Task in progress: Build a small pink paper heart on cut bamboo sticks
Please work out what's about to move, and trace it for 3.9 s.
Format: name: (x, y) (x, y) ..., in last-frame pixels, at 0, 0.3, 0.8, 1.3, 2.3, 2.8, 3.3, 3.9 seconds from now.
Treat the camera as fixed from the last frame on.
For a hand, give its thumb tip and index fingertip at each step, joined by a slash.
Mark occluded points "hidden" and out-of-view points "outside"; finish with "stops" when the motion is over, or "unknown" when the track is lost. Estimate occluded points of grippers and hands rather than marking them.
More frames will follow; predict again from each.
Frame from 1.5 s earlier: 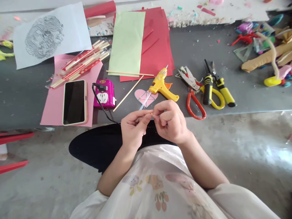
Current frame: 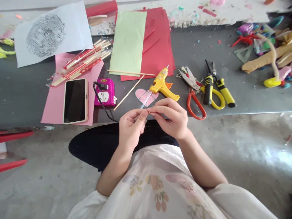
short cut bamboo piece: (148, 110) (149, 109) (148, 109) (150, 110) (159, 110) (154, 115) (152, 119) (146, 118)
left hand: (148, 111)/(149, 113) (150, 110)/(151, 112) (149, 110)/(149, 111) (151, 110)/(151, 113) (155, 114)/(159, 111) (149, 117)/(153, 116) (151, 122)/(152, 121) (145, 121)/(144, 120)
right hand: (154, 112)/(147, 112) (154, 111)/(149, 111) (153, 111)/(149, 110) (155, 111)/(150, 111) (158, 110)/(158, 112) (154, 115)/(154, 117) (154, 119)/(153, 121) (149, 118)/(148, 120)

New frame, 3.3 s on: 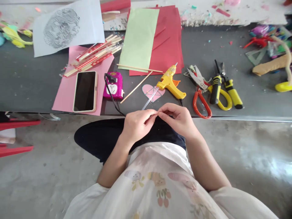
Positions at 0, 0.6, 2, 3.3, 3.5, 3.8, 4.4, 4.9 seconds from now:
short cut bamboo piece: (157, 113) (151, 112) (156, 112) (137, 125) (136, 124) (137, 123) (141, 121) (141, 121)
left hand: (155, 116)/(157, 114) (150, 115)/(149, 114) (151, 116)/(150, 116) (85, 151)/(86, 150) (82, 140)/(83, 139) (86, 133)/(87, 131) (83, 133)/(85, 131) (89, 130)/(90, 129)
right hand: (159, 113)/(157, 115) (154, 112)/(152, 114) (158, 112)/(157, 113) (140, 125)/(139, 128) (140, 125)/(139, 128) (141, 123)/(141, 126) (145, 120)/(144, 123) (144, 121)/(144, 124)

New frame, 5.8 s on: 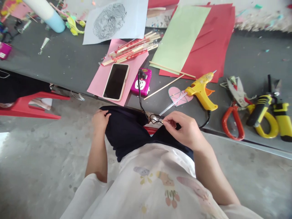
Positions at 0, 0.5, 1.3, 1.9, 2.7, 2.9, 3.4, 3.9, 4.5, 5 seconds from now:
short cut bamboo piece: (162, 120) (165, 121) (174, 117) (185, 114) (182, 115) (182, 115) (179, 114) (179, 114) (182, 114) (182, 115)
left hand: (109, 113)/(108, 111) (100, 117)/(100, 117) (112, 117)/(110, 117) (181, 116)/(184, 114) (179, 116)/(178, 117) (179, 116)/(178, 116) (176, 116)/(176, 115) (177, 116)/(176, 116) (178, 116)/(179, 116) (180, 117)/(179, 118)
right hand: (166, 122)/(165, 125) (168, 122)/(166, 124) (176, 118)/(175, 119) (187, 113)/(182, 116) (185, 113)/(181, 119) (186, 112)/(180, 118) (180, 114)/(179, 114) (182, 115)/(180, 114) (183, 115)/(184, 115) (183, 115)/(183, 117)

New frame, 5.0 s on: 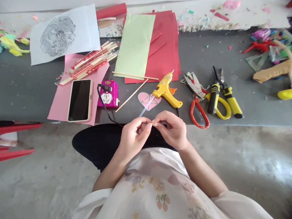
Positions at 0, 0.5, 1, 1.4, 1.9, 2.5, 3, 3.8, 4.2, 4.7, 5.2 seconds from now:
short cut bamboo piece: (152, 122) (151, 121) (150, 124) (150, 124) (156, 114) (161, 109) (150, 103) (149, 104) (148, 103) (148, 103) (147, 106)
left hand: (151, 125)/(152, 125) (150, 124)/(150, 124) (148, 125)/(147, 130) (149, 126)/(148, 129) (140, 118)/(139, 117) (148, 122)/(145, 123) (149, 124)/(147, 126) (140, 122)/(140, 124) stops
right hand: (153, 122)/(154, 125) (152, 122)/(151, 123) (152, 125)/(149, 126) (154, 124)/(151, 126) (160, 114)/(157, 115) (166, 112)/(162, 111) (153, 104)/(152, 107) (155, 107)/(151, 109) (154, 106)/(150, 107) (155, 106)/(151, 109) (151, 103)/(152, 109)

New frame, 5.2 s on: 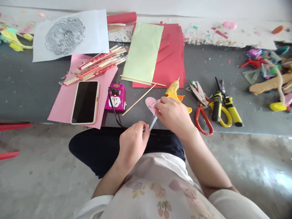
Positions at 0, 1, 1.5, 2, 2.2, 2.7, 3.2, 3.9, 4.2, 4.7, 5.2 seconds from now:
short cut bamboo piece: (155, 110) (156, 119) (156, 121) (155, 121) (155, 120) (155, 119) (154, 125) (155, 123) (155, 122) hidden hidden
left hand: (146, 127)/(145, 128) (152, 122)/(154, 119) (153, 125)/(155, 123) (153, 125)/(153, 122) (152, 124)/(152, 122) (152, 124)/(153, 120) (152, 128)/(153, 128) (151, 128)/(158, 120) (149, 127)/(156, 121) (142, 104)/(141, 100) (140, 98)/(140, 100)
right hand: (159, 108)/(159, 114) (156, 119)/(157, 120) (157, 121)/(157, 122) (156, 121)/(156, 122) (157, 120)/(156, 122) (158, 120)/(155, 122) (157, 125)/(155, 127) (160, 122)/(156, 125) (159, 122)/(156, 125) (159, 106)/(156, 108) (164, 112)/(160, 114)

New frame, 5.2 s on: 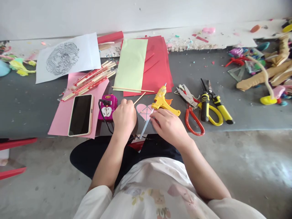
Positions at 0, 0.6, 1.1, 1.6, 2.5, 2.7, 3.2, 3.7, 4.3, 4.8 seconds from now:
long bamboo stick: (133, 105) (150, 113) (150, 126) (149, 127) (150, 127) (150, 127) (148, 125) (153, 125) (156, 129) (154, 130)
left hand: (131, 106)/(132, 108) (139, 122)/(140, 120) (136, 129)/(138, 128) (135, 132)/(137, 133) (139, 137)/(143, 136) (140, 136)/(144, 135) (143, 133)/(145, 131) (147, 132)/(149, 129) (150, 135)/(153, 132) (149, 136)/(151, 133)
right hand: (153, 118)/(151, 120) (164, 112)/(163, 104) (163, 123)/(165, 119) (164, 120)/(167, 118) (163, 114)/(164, 116) (162, 114)/(162, 114) (175, 117)/(174, 118) (212, 110)/(212, 115) (197, 108)/(207, 109) (202, 110)/(205, 111)

